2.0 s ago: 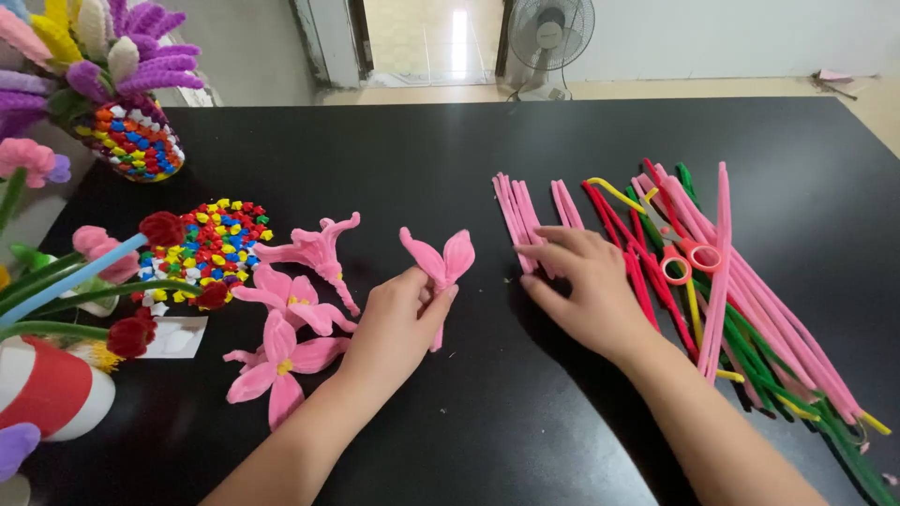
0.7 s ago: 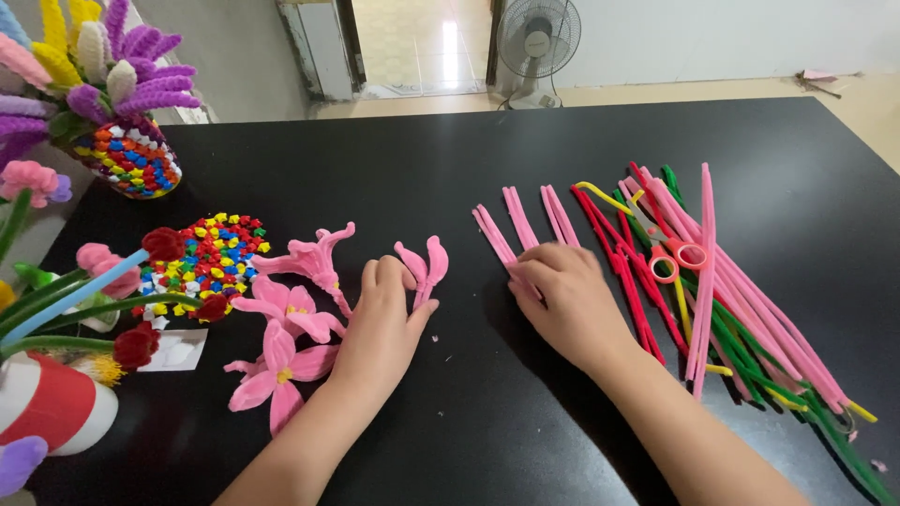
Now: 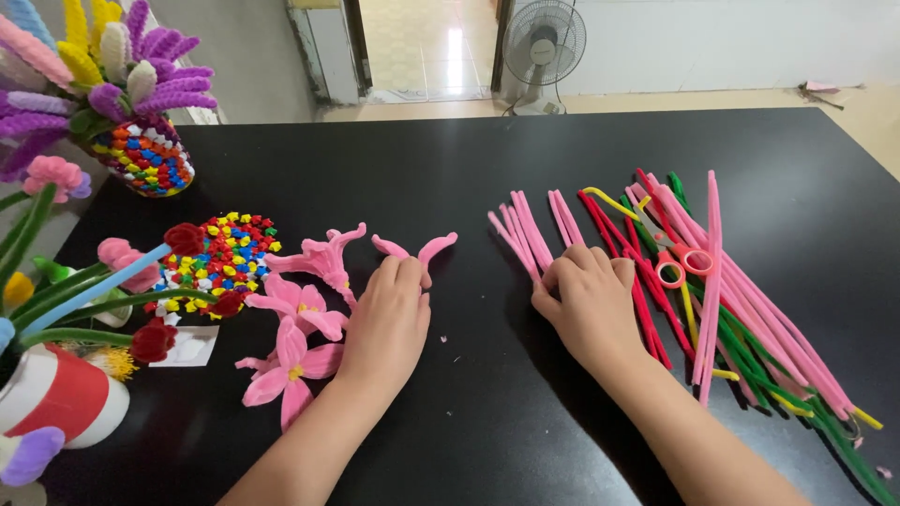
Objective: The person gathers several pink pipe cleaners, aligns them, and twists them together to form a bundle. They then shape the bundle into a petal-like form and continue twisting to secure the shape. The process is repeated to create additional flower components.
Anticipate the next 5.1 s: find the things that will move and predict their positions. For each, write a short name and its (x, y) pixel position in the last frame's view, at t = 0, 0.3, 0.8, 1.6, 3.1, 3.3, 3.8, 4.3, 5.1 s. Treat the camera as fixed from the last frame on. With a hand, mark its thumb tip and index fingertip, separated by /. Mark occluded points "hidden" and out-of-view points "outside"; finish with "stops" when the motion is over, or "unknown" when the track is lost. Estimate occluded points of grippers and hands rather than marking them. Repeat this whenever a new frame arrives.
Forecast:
bundle of short pink pipe cleaners: (523, 250) (463, 251) (449, 284) (517, 221) (498, 385) (500, 386) (473, 308) (429, 275) (454, 300)
left hand: (424, 299)/(426, 283) (468, 272)/(454, 260) (458, 273)/(471, 265) (478, 319)/(483, 298) (514, 342)/(522, 344) (515, 343)/(523, 345) (471, 281)/(483, 269) (411, 243)/(426, 226) (451, 265)/(467, 257)
right hand: (533, 291)/(553, 298) (509, 296)/(520, 297) (485, 326)/(498, 335) (526, 270)/(544, 277) (490, 319)/(483, 330) (491, 317)/(481, 323) (479, 326)/(483, 345) (495, 372)/(513, 387) (484, 339)/(494, 368)

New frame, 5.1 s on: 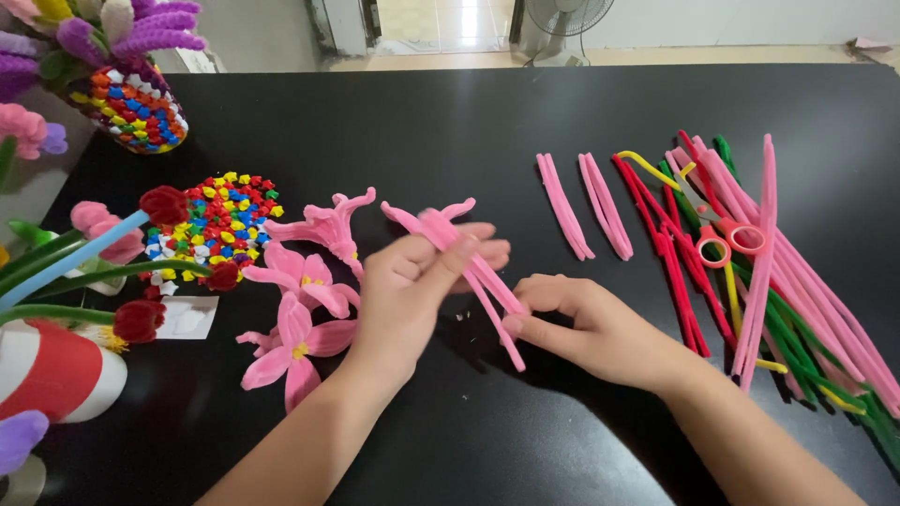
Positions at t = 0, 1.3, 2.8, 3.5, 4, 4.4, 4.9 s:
bundle of short pink pipe cleaners: (475, 278) (500, 312) (480, 312) (504, 301) stops
left hand: (473, 239)/(491, 229) (484, 256)/(499, 287) (483, 258)/(502, 251) (504, 265)/(542, 281) (519, 287)/(540, 307) (518, 292)/(536, 302) (523, 289)/(533, 327)
right hand: (507, 322)/(517, 353) (514, 317)/(489, 310) (485, 345)/(482, 352) (487, 325)/(497, 349) (489, 324)/(500, 345) (488, 327)/(501, 350) (484, 327)/(505, 353)

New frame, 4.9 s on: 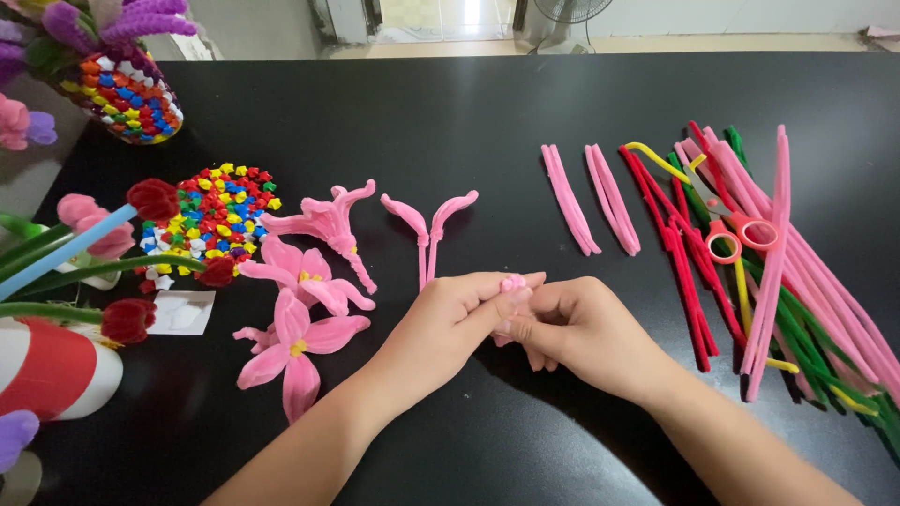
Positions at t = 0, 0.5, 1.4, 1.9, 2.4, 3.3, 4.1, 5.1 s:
bundle of short pink pipe cleaners: (510, 298) (480, 270) (485, 279) (485, 278) (485, 281) (507, 259) (532, 325) (512, 301)
left hand: (530, 288)/(540, 327) (463, 233)/(498, 240) (473, 251)/(508, 269) (454, 249)/(489, 264) (455, 250)/(487, 265) (480, 253)/(515, 243) (551, 327)/(561, 336) (531, 292)/(544, 303)
right hand: (489, 326)/(511, 353) (501, 312)/(492, 291) (507, 290)/(476, 313) (512, 279)/(518, 333) (510, 279)/(507, 337) (547, 246)/(536, 295) (550, 263)/(556, 297) (803, 210)/(805, 230)

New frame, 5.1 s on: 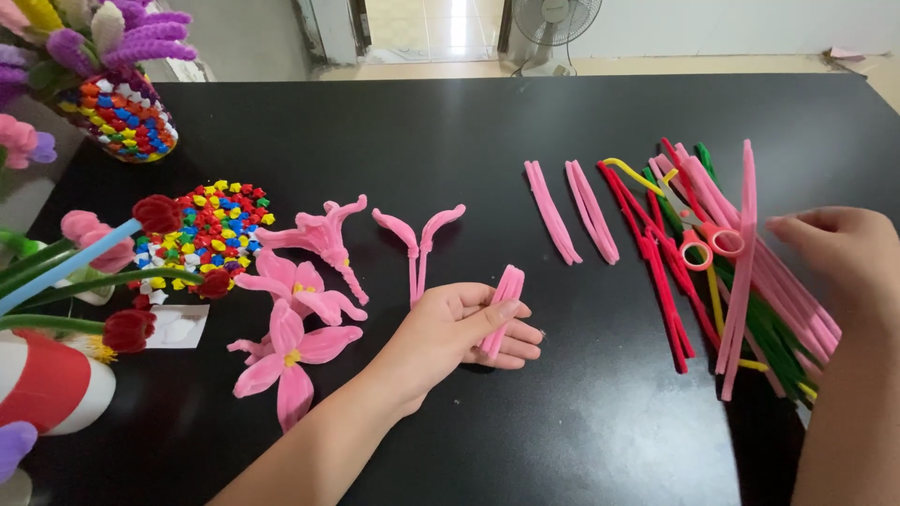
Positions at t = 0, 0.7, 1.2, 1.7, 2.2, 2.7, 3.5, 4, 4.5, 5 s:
bundle of short pink pipe cleaners: (501, 311) (499, 311) (488, 301) (482, 296) (470, 295) (466, 293) (474, 296) (475, 311) stops
long pink pipe cleaner: (745, 270) (792, 246) (849, 280) (840, 252) (565, 271) (519, 324) (517, 322) (501, 339) (496, 342) (485, 340)
left hand: (519, 301)/(531, 312) (516, 297)/(529, 310) (500, 287)/(516, 300) (490, 277)/(506, 296) (483, 273)/(495, 249) (469, 264)/(478, 256) (478, 264)/(481, 269) (485, 279)/(487, 285) stops
right hand: (770, 221)/(773, 240) (811, 213)/(780, 229) (887, 200)/(854, 175) (883, 189)/(868, 177) (579, 277)/(538, 264) (510, 323)/(480, 318) (509, 312)/(505, 314) (505, 331)/(480, 341) (504, 338)/(482, 344) (503, 333)/(497, 340)

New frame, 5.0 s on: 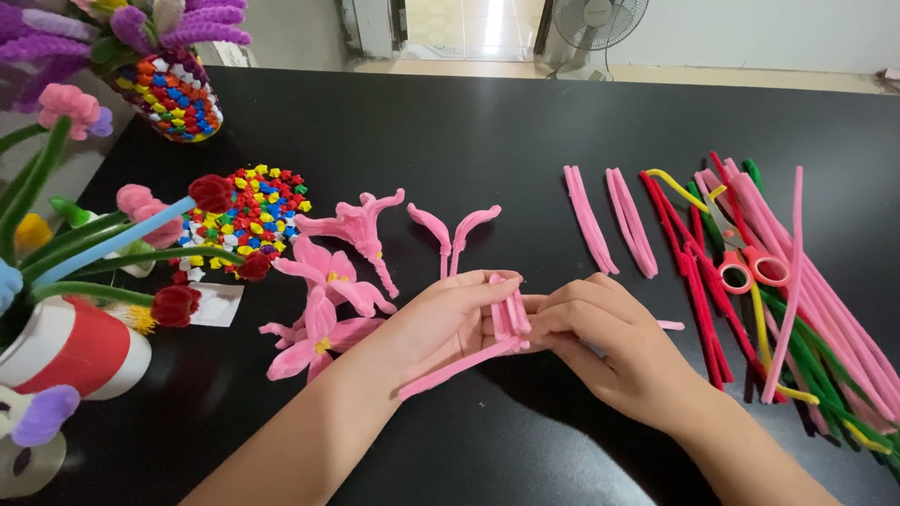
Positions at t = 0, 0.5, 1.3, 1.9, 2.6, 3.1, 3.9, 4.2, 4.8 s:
bundle of short pink pipe cleaners: (509, 312) (504, 310) (503, 311) (504, 299) (518, 306) (529, 321) (537, 303) (534, 317) (542, 314)
long pink pipe cleaner: (539, 336) (548, 334) (558, 324) (557, 314) (567, 323) (570, 319) (575, 303) (579, 298) (580, 289)
left hand: (515, 280)/(518, 286) (516, 277)/(511, 286) (517, 286)/(514, 291) (508, 264)/(505, 272) (500, 251)/(538, 246) (514, 275)/(550, 255) (536, 280)/(573, 277) (536, 294)/(573, 288) (533, 291)/(543, 270)
right hand: (538, 333)/(531, 340) (534, 334)/(513, 338) (530, 335)/(509, 344) (529, 331)/(522, 329) (537, 313)/(533, 293) (540, 310)/(541, 294) (553, 295)/(543, 261) (549, 312)/(540, 264) (555, 307)/(543, 269)

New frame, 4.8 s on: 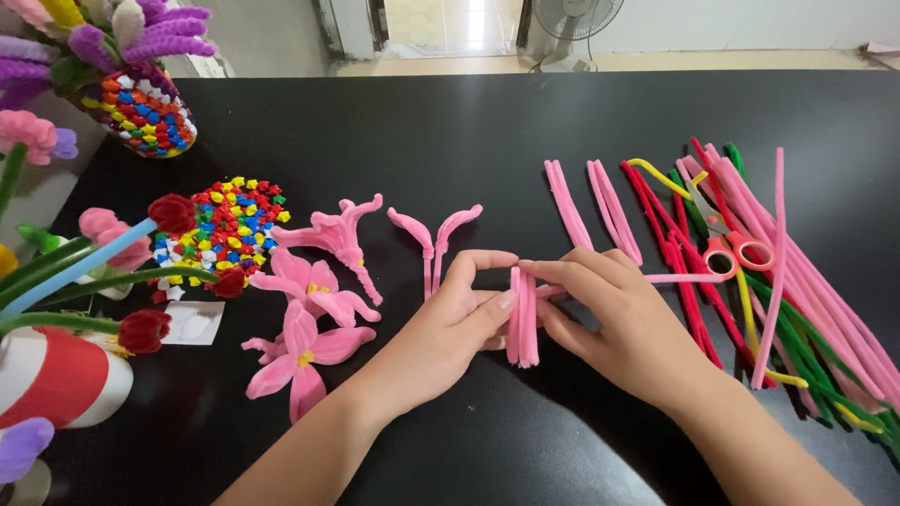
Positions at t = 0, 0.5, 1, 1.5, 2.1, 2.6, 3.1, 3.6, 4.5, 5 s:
bundle of short pink pipe cleaners: (523, 316) (527, 311) (523, 301) (531, 305) (528, 297) (529, 293) (532, 298) (529, 307) stops
left hand: (511, 294)/(522, 271) (513, 299)/(533, 274) (535, 345)/(537, 240) (529, 353)/(538, 258) (509, 301)/(530, 231) (509, 298)/(524, 236) (512, 297)/(535, 249) (509, 296)/(537, 256) (507, 293)/(527, 255) (502, 286)/(523, 253)
right hand: (537, 308)/(522, 270) (549, 299)/(523, 259) (550, 293)/(520, 262) (562, 292)/(536, 246) (554, 298)/(536, 252) (555, 296)/(539, 239) (556, 298)/(532, 246) (552, 291)/(537, 260) (550, 273)/(533, 246) (549, 281)/(533, 248)

